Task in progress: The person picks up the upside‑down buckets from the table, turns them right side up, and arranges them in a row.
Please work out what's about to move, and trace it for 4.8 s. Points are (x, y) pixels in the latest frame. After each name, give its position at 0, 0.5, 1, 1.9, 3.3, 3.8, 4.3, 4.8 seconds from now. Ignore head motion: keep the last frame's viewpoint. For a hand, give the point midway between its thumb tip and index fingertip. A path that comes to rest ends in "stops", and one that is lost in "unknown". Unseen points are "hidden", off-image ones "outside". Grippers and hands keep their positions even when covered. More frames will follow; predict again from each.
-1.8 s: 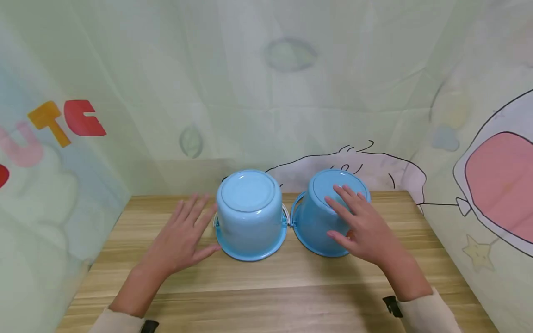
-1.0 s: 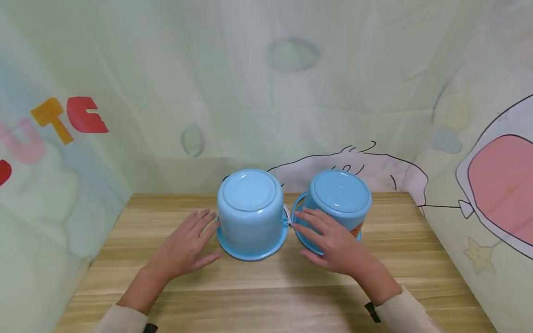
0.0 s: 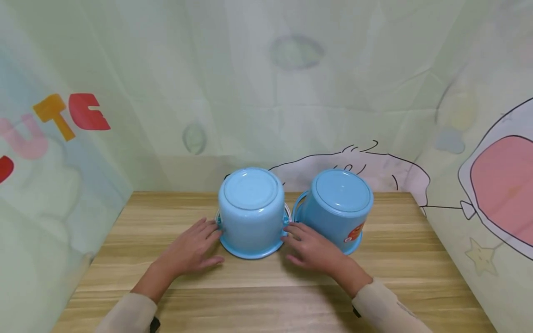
left hand: (215, 245) (215, 247) (217, 249) (218, 246) (215, 243) (212, 238) stops
right hand: (273, 246) (272, 244) (271, 243) (269, 242) (272, 244) (276, 239) (278, 237) (282, 233)

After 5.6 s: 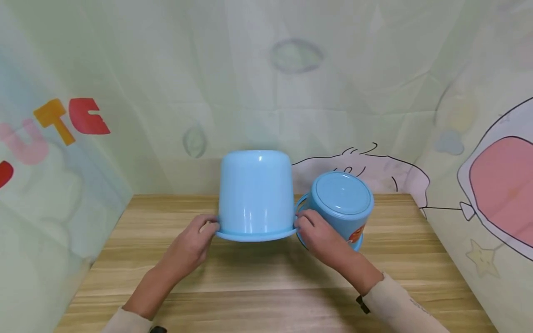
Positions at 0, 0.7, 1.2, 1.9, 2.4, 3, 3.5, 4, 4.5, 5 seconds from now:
light blue bucket with white handle: (257, 197) (259, 185) (258, 184) (261, 191) (262, 202) (263, 211) (263, 213) (261, 215) stops
left hand: (209, 228) (208, 221) (206, 212) (209, 200) (211, 197) (211, 195) (211, 192) (211, 189) (213, 188) (214, 185)
right hand: (287, 225) (291, 218) (291, 211) (294, 197) (294, 194) (294, 191) (292, 187) (289, 187) stops

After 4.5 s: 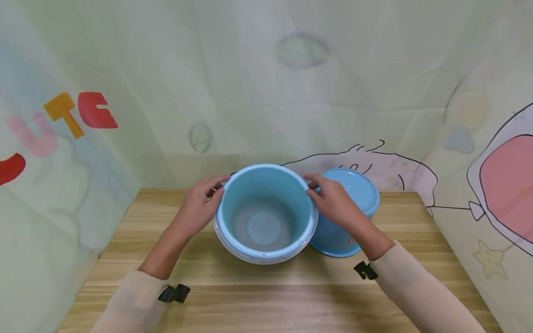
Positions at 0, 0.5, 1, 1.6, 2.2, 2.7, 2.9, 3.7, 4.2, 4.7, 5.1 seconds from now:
light blue bucket with white handle: (266, 213) (265, 213) (263, 214) (262, 215) (262, 216) (262, 216) (261, 216) (259, 206) (258, 201) (257, 197) (256, 196)
left hand: (218, 183) (219, 181) (217, 182) (217, 183) (213, 199) (216, 204) (216, 203) (215, 193) (214, 186) (213, 181) (212, 180)
right hand: (294, 183) (292, 181) (289, 181) (286, 184) (293, 196) (291, 204) (290, 204) (287, 192) (284, 184) (281, 181) (281, 179)

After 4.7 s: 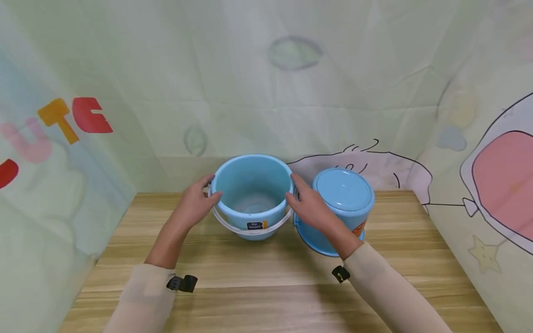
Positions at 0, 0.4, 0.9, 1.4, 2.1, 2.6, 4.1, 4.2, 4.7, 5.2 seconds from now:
left hand: (209, 183) (208, 182) (205, 174) (215, 174) (248, 191) (282, 215) (298, 249) stops
right hand: (277, 181) (276, 180) (282, 181) (304, 186) (343, 204) (362, 213) (353, 241) (351, 242) stops

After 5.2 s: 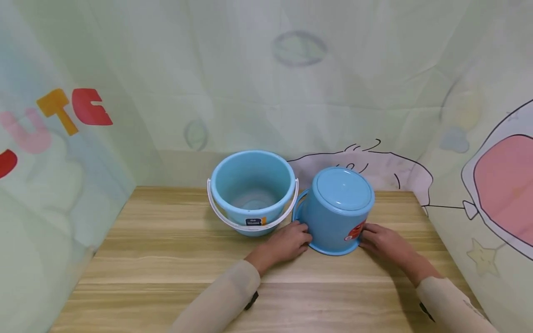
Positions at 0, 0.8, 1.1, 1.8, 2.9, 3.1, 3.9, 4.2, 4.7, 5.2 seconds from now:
blue bucket with blue handle and red sticker: (335, 211) (335, 212) (335, 213) (338, 213) (348, 205) (350, 204) (350, 194) (351, 192) (352, 184) (352, 186)
left hand: (298, 244) (298, 244) (298, 243) (298, 240) (302, 230) (303, 229) (301, 222) (301, 221) (304, 214) (306, 207)
right hand: (346, 239) (346, 240) (347, 242) (352, 243) (368, 237) (370, 236) (376, 230) (380, 229) (384, 224) (385, 217)

